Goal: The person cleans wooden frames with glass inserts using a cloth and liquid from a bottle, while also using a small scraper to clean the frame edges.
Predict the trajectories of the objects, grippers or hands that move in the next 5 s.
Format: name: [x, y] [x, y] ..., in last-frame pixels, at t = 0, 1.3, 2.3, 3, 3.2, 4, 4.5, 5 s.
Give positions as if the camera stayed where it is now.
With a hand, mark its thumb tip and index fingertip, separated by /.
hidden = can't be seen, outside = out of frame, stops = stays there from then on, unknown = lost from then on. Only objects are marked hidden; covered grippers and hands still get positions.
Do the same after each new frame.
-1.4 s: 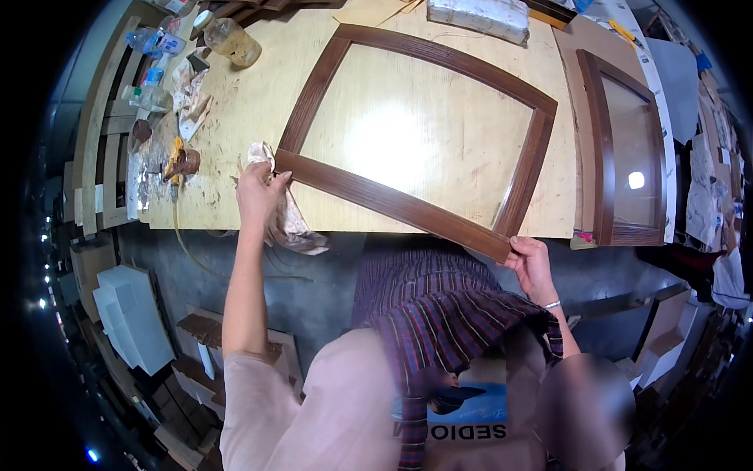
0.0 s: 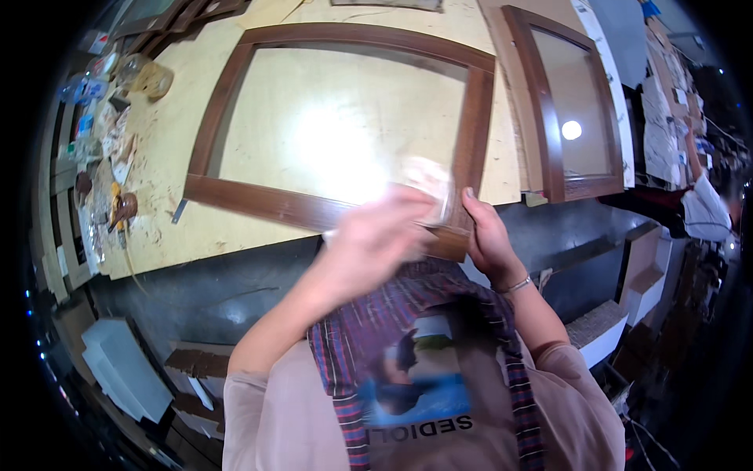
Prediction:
wooden frame with glass insert: [344, 127] [333, 123] [557, 119] [572, 106] stops
wooden frame with glass insert: [147, 12] [147, 12] [147, 12] [147, 12] [147, 12] [147, 12] outside outside
stained white cloth: [418, 194] [286, 243] [447, 160] [463, 150] [461, 158] [232, 185] [238, 191] [198, 136]
left hand: [414, 237]/[432, 213] [274, 211]/[283, 208] [506, 108]/[501, 113] [519, 109]/[516, 112] [484, 114]/[483, 119] [213, 181]/[206, 178] [256, 188]/[245, 179] [179, 91]/[182, 81]
right hand: [471, 191]/[451, 195] [455, 191]/[443, 193] [576, 225]/[564, 223] [574, 197]/[564, 212] [582, 199]/[578, 218] [348, 66]/[364, 75] [186, 8]/[191, 11] outside

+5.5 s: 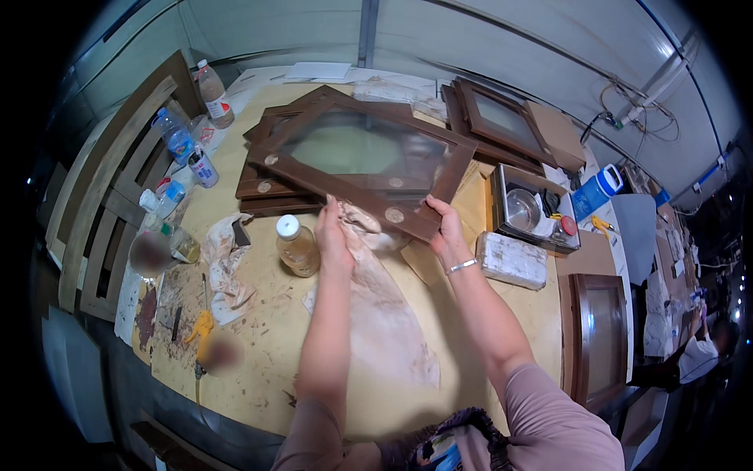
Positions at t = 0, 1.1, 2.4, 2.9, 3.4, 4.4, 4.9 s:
wooden frame with glass insert: [362, 155] [536, 410] [492, 404] [484, 397] [482, 398] [462, 390] [470, 393]
stained white cloth: [376, 300] [432, 468] outside [457, 446] [391, 432] [333, 404] [378, 375]
left hand: [332, 198]/[344, 201] [444, 449]/[444, 445] [406, 449]/[418, 445] [456, 459]/[472, 452] [394, 446]/[406, 441] [347, 403]/[348, 393] [387, 317]/[385, 302]
right hand: [428, 196]/[423, 200] [548, 457]/[540, 448] [517, 426]/[506, 432] [525, 419]/[507, 424] stops

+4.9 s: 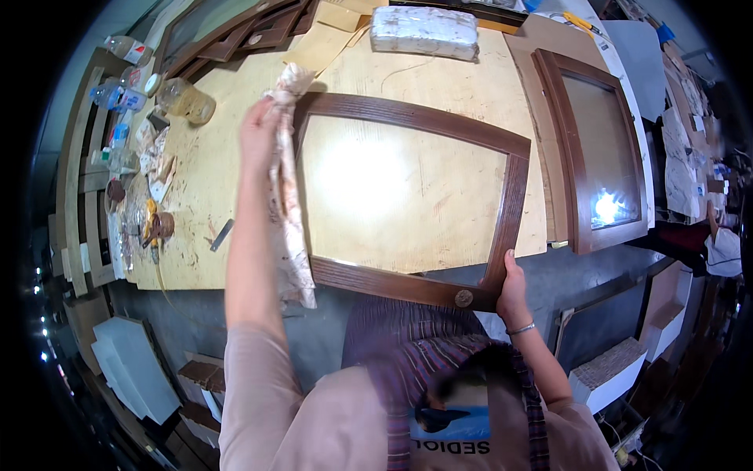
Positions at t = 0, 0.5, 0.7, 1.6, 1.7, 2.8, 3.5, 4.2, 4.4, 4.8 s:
wooden frame with glass insert: [406, 198] [399, 199] [401, 194] [406, 189] [397, 190] [397, 197] [397, 191] [387, 187] [387, 184] [393, 180]
stained white cloth: [289, 188] [305, 217] [368, 201] [393, 216] [411, 240] [312, 281] [356, 303] stops
left hand: [279, 117]/[277, 105] [319, 125]/[318, 117] [387, 176]/[401, 168] [426, 247]/[448, 236] [452, 285]/[481, 274] [343, 320]/[338, 321] [340, 272]/[356, 279] [354, 275]/[361, 285] stops
right hand: [513, 248]/[491, 258] [509, 252]/[488, 262] [511, 251]/[490, 261] [514, 248]/[485, 256] [517, 247]/[490, 251] [519, 249]/[495, 253] [527, 249]/[522, 261] [295, 245]/[312, 235] [296, 244]/[312, 233] [294, 229]/[312, 225]

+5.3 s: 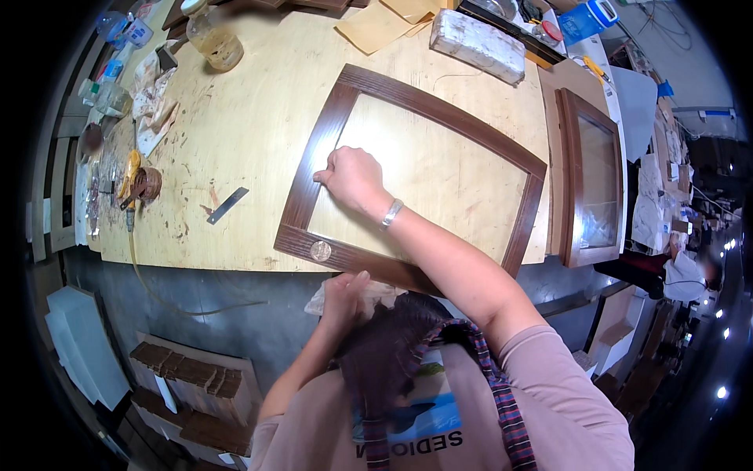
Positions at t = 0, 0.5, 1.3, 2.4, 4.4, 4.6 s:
wooden frame with glass insert: [418, 179] [422, 190] [444, 175] [485, 133] [492, 142] [501, 146]
stained white cloth: [365, 298] [342, 279] [274, 202] [308, 194] [488, 243] [357, 223]
left hand: [365, 274]/[368, 288] [324, 255]/[331, 258] [286, 120]/[288, 127] [292, 57]/[286, 47] [450, 263]/[486, 263] [322, 210]/[346, 191]
right hand: [316, 178]/[335, 181] [498, 216]/[502, 214] [557, 232]/[540, 244] [629, 183]/[600, 169] [609, 124]/[589, 128] [619, 133]/[598, 136]

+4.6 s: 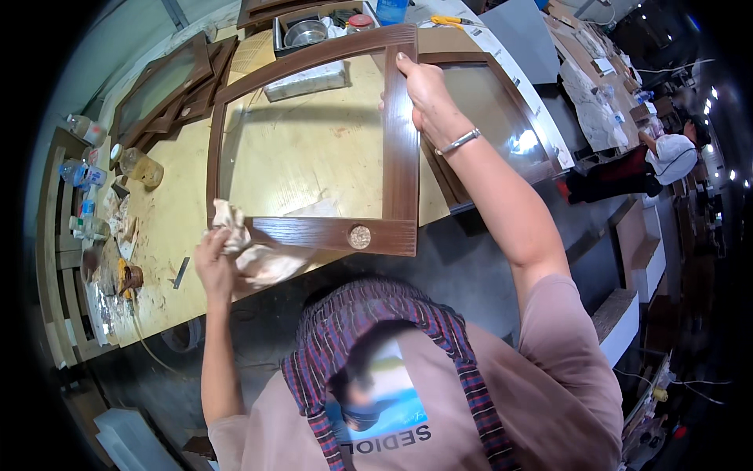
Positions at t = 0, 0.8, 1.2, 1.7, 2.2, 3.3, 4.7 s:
wooden frame with glass insert: [308, 141] [307, 152] [310, 162] [324, 166] [325, 200] stops
stained white cloth: [253, 250] [349, 230] [391, 127] [401, 156] [253, 272] [207, 220] [201, 206]
left hand: [226, 249]/[233, 230] [345, 243]/[360, 220] [382, 149]/[399, 120] [381, 174]/[399, 151] [199, 246]/[203, 235] [244, 225]/[234, 196] [136, 212]/[123, 211]
right hand: [399, 54]/[389, 72] [424, 68]/[404, 87] [442, 92]/[416, 101] [454, 115]/[429, 120] [426, 143]/[415, 155] [400, 152]/[421, 172] [414, 159]/[433, 173]

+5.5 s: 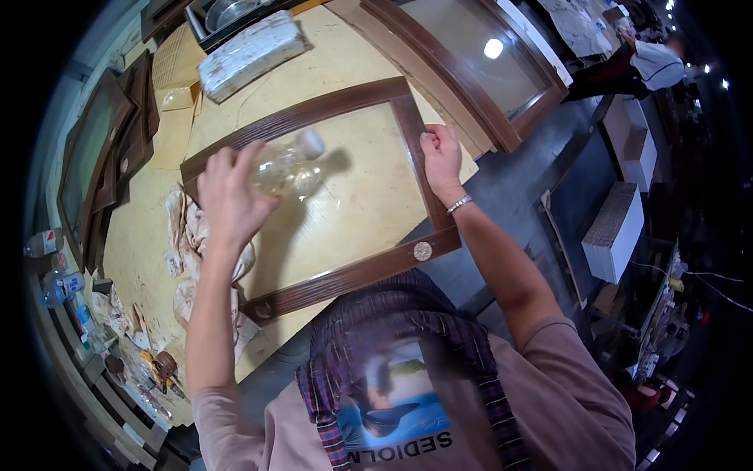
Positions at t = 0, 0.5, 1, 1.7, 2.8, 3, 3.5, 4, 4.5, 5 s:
white-capped bottle of yellowish liquid: [273, 167] [326, 130] [323, 135] [110, 263] [118, 279] stops
small metal scraper blade: hidden hidden hidden hidden [213, 353] [230, 352] [239, 356] [245, 360] [366, 143] [382, 100]
left hand: [259, 190]/[257, 144] [319, 128]/[327, 106] [319, 131]/[325, 107] [124, 248]/[103, 260] [232, 346]/[223, 339] [242, 354]/[235, 348] [240, 361]/[237, 370] [249, 374]/[245, 376] [334, 177]/[332, 172] [363, 120]/[369, 113]
right hand: [422, 137]/[426, 132] [418, 135]/[420, 135] [417, 135]/[422, 134] [427, 130]/[431, 126] [428, 126]/[437, 122] [425, 130]/[435, 123] [416, 138]/[424, 130] [415, 146]/[422, 133] [416, 141]/[425, 136] [419, 146]/[427, 139]

